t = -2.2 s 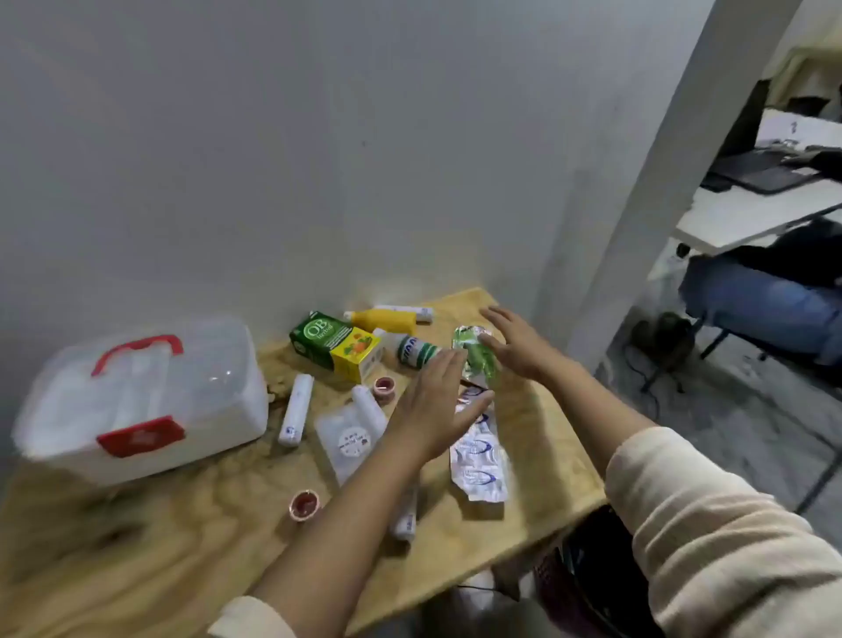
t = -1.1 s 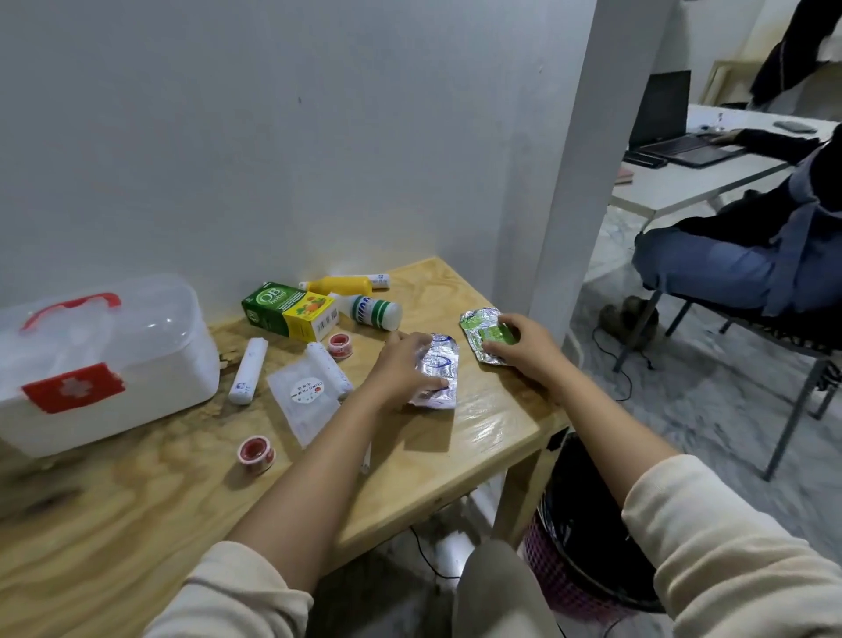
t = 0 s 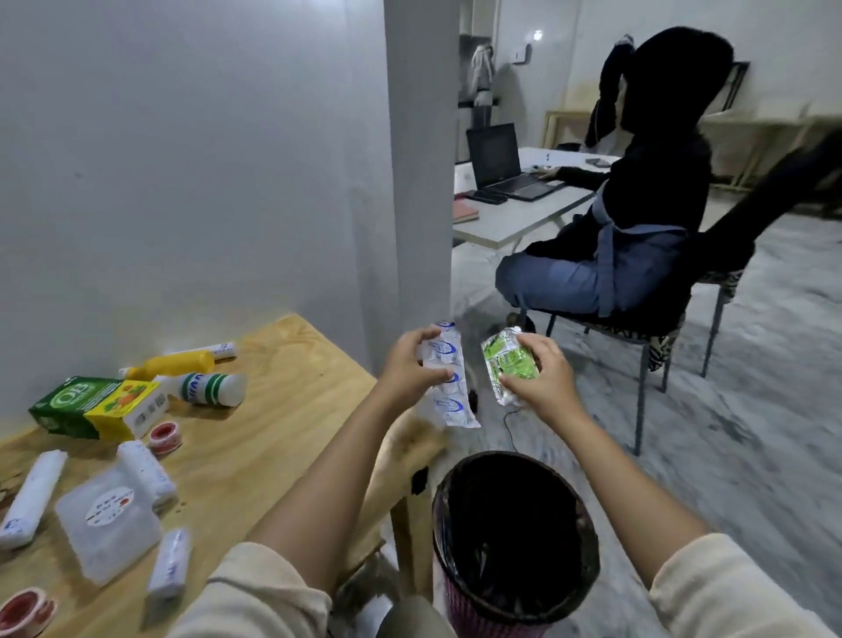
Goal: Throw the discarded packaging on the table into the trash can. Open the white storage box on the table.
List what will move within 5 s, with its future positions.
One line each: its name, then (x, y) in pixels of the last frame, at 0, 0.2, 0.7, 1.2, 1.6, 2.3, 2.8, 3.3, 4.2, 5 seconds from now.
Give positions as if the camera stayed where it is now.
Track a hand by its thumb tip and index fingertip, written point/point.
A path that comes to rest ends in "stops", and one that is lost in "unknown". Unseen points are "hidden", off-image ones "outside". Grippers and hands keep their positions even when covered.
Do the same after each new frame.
silver and blue blister strip: (450, 376) (519, 400) (497, 521) (495, 575) (495, 575) hidden hidden hidden hidden hidden
green foil packet: (509, 364) (569, 402) (545, 529) (529, 591) (529, 591) hidden hidden hidden hidden hidden
left hand: (451, 379)/(441, 336) (523, 400)/(514, 360) (504, 502)/(495, 472) (507, 505)/(487, 486) (530, 439)/(520, 422) (160, 383)/(135, 342) outside outside outside outside
right hand: (498, 379)/(511, 338) (564, 413)/(578, 375) (555, 515)/(556, 487) (541, 519)/(549, 501) (565, 451)/(569, 429) (258, 372)/(263, 331) outside outside outside outside

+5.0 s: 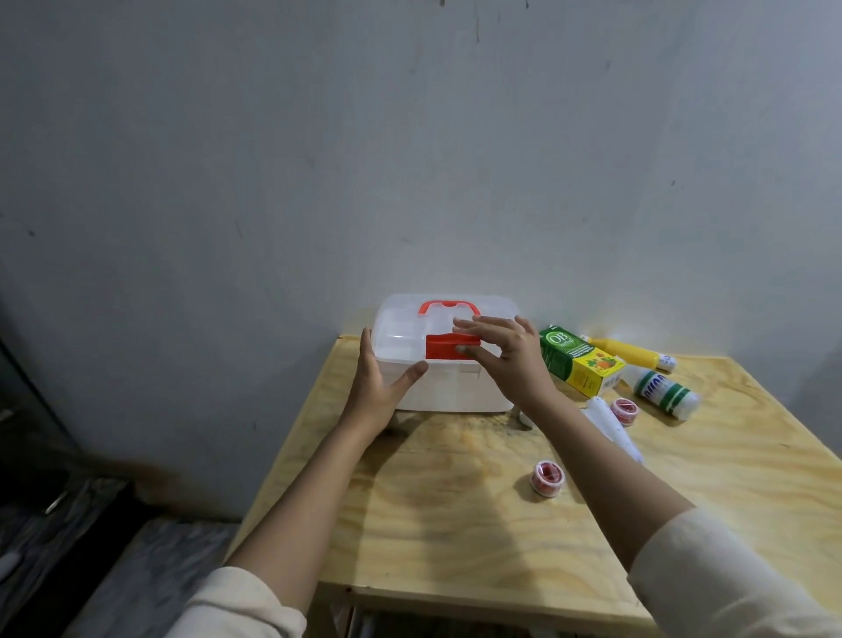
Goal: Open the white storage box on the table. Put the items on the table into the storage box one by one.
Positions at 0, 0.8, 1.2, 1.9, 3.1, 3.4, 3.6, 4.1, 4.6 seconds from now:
white storage box with red latch: (447, 353) (455, 347) (457, 345) (459, 351) (463, 361) stops
green and yellow carton: (580, 360) (580, 360) (580, 360) (580, 360) (575, 354) (589, 338) (593, 314) (514, 337) (491, 355)
left hand: (427, 360)/(366, 325) (420, 351)/(386, 324) (414, 354)/(397, 330) (432, 356)/(392, 321) (442, 363)/(403, 323) (448, 358)/(403, 321) (453, 367)/(408, 320) (454, 372)/(414, 327) (452, 372)/(413, 326)
right hand: (460, 342)/(455, 321) (468, 251)/(468, 255) (502, 219)/(503, 228) (521, 272)/(518, 269) (581, 377)/(590, 344) (587, 355)/(603, 325) (586, 328)/(608, 298) (523, 343)/(520, 300) (486, 369)/(482, 330)

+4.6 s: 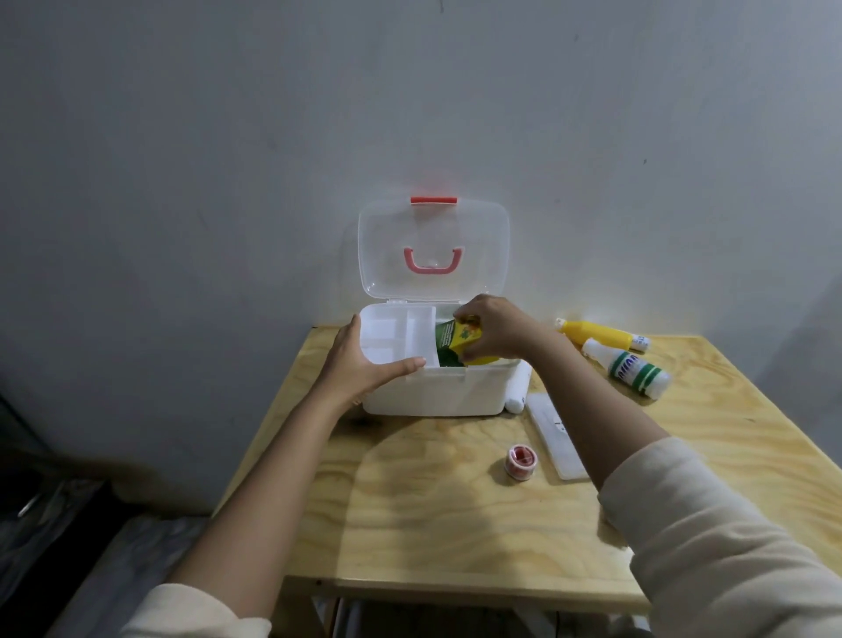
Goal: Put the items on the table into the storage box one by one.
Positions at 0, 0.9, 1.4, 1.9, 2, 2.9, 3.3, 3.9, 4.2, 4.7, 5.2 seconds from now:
green and yellow carton: (463, 341) (479, 358) stops
flat translucent case with round label: (556, 437) (556, 437) (554, 420) (575, 360) (551, 334) (461, 349) stops
white bottle with green stripes: (630, 370) (630, 370) (630, 370) (630, 370) (630, 370) (630, 370) (630, 370) (630, 370) (630, 370) (614, 356) (628, 338)
left hand: (423, 359)/(385, 314) (427, 356)/(374, 320) (417, 354)/(362, 322) (415, 353)/(352, 321) (416, 354)/(355, 322) (419, 358)/(382, 314) (419, 357)/(380, 317) (420, 358)/(379, 317) (420, 359)/(377, 316) (423, 359)/(374, 319) (418, 355)/(365, 314)
right hand: (460, 355)/(456, 316) (504, 335)/(504, 316) (544, 439)/(579, 400) (554, 376)/(582, 350) (529, 352)/(557, 316) (464, 366)/(462, 330) (466, 365)/(458, 338) (460, 357)/(460, 335) (475, 337)/(468, 328) (612, 359)/(617, 351) (623, 351)/(636, 346)

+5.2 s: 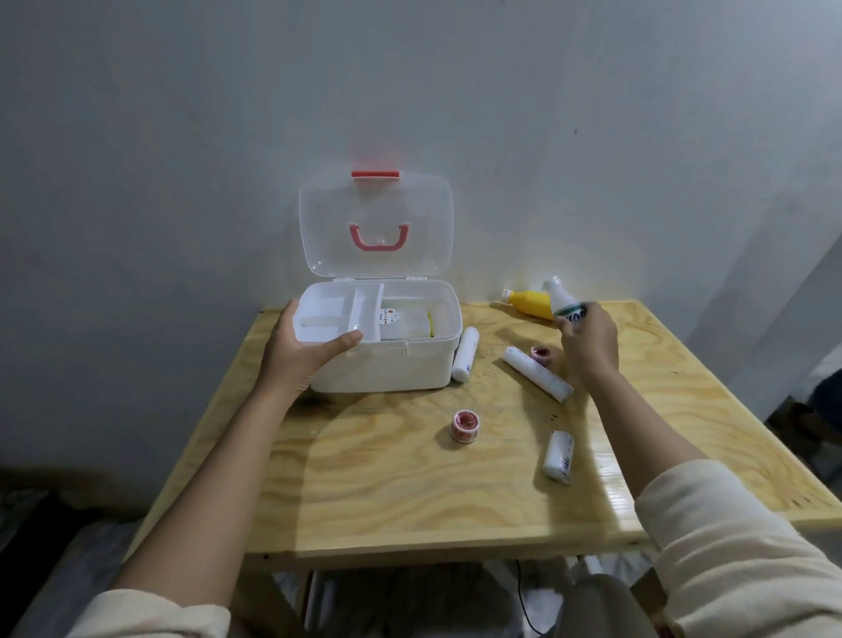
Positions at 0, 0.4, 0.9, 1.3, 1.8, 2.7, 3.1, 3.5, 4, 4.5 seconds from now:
white bottle with green stripes: (566, 304) (469, 257) (400, 309) (395, 313) (392, 320) stops
yellow bottle with white cap: (530, 303) (530, 303) (530, 303) (530, 303) (530, 303) (530, 303) (537, 302) (534, 307) (514, 289) (442, 286)
left hand: (362, 331)/(308, 293) (364, 330)/(323, 295) (362, 331)/(322, 298) (363, 331)/(322, 298) (363, 332)/(321, 297) (376, 339)/(328, 292) (380, 347)/(312, 292) (377, 344)/(312, 287) (380, 343)/(309, 290) (384, 344)/(322, 297)
right hand: (562, 317)/(574, 311) (458, 266)/(473, 244) (391, 333)/(391, 291) (383, 336)/(397, 313) (384, 327)/(401, 324) (418, 298)/(421, 288) (511, 312)/(520, 287) (526, 312)/(521, 299) (510, 275)/(512, 260) (439, 260)/(447, 242)

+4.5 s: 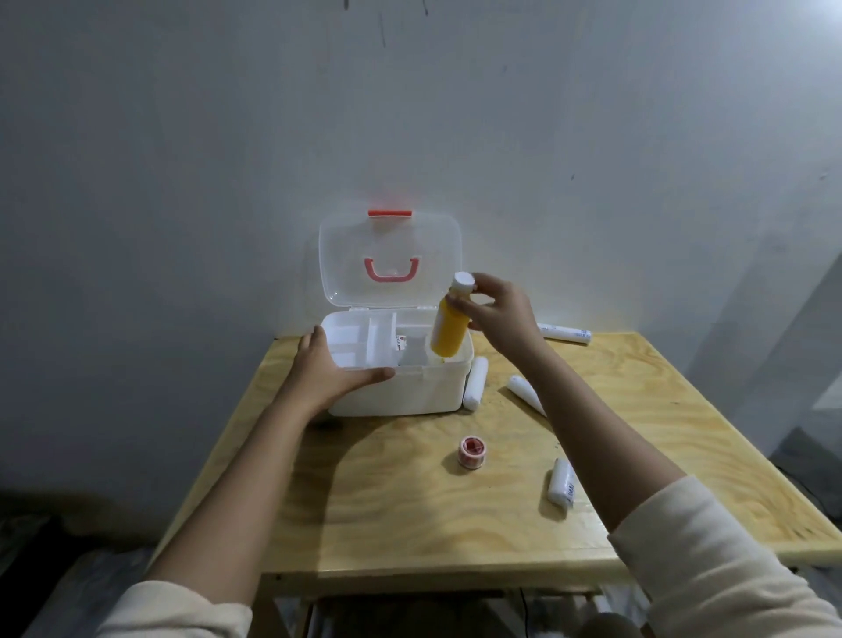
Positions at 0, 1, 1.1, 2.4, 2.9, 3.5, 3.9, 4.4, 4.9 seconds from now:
yellow bottle with white cap: (451, 317) (435, 351) (434, 350) (444, 348) stops
long white bandage roll: (475, 383) (475, 383) (475, 383) (470, 381) (482, 373) (471, 286) (453, 310) (451, 326) (463, 332)
long white bandage roll: (526, 393) (526, 393) (526, 393) (491, 368) (493, 369) (479, 283) (460, 303) (456, 321) (454, 320)
right hand: (448, 292)/(455, 276) (428, 344)/(432, 330) (429, 341)/(431, 326) (467, 374)/(491, 355) (492, 385)/(501, 371) (457, 295)/(481, 261) (440, 325)/(451, 285) (443, 328)/(444, 309) (506, 383)/(511, 364)

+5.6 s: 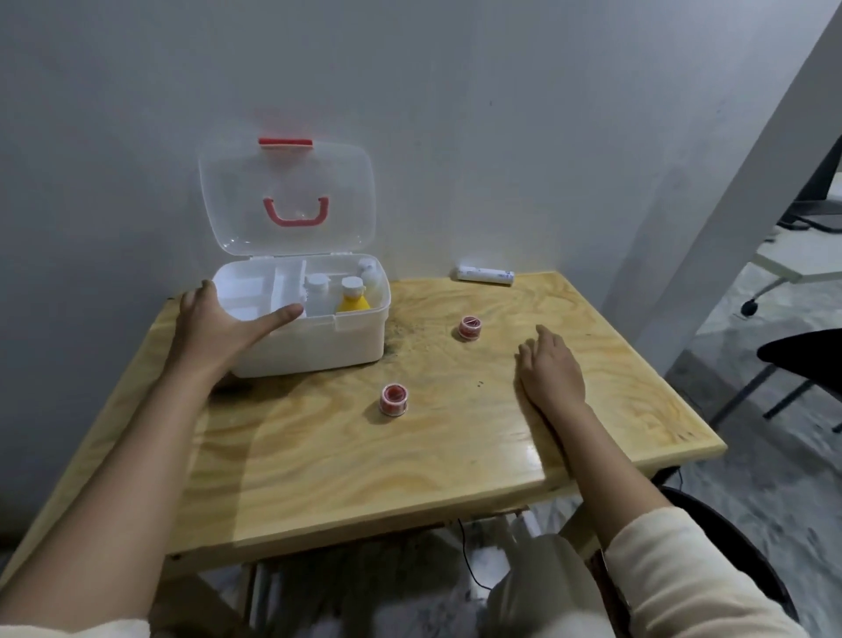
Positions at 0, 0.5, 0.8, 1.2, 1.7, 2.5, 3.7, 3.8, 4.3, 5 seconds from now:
white storage box with red latch: (301, 303) (309, 296) (314, 294) (315, 293) (318, 294) (322, 303) stops
short white bandage roll: hidden hidden (490, 283) (489, 291) (494, 305) (305, 264) (309, 287) (311, 288) (308, 289) hidden
white bandage roll with blue print: (484, 275) (484, 275) (475, 275) (473, 275) (479, 289) (267, 250) (265, 290) (269, 284) (278, 281) (278, 275)
left hand: (300, 303)/(233, 279) (296, 301)/(249, 285) (304, 296)/(249, 275) (310, 296)/(247, 273) (321, 300)/(246, 280) (315, 330)/(269, 295) (297, 330)/(238, 286) stops
right hand: (526, 343)/(539, 325) (477, 289)/(488, 267) (479, 287)/(490, 270) (480, 293)/(488, 279) (488, 309)/(493, 296) (296, 261)/(311, 261) (315, 287)/(322, 286) (315, 288)/(324, 287) (302, 288)/(317, 276) (275, 303)/(268, 298)

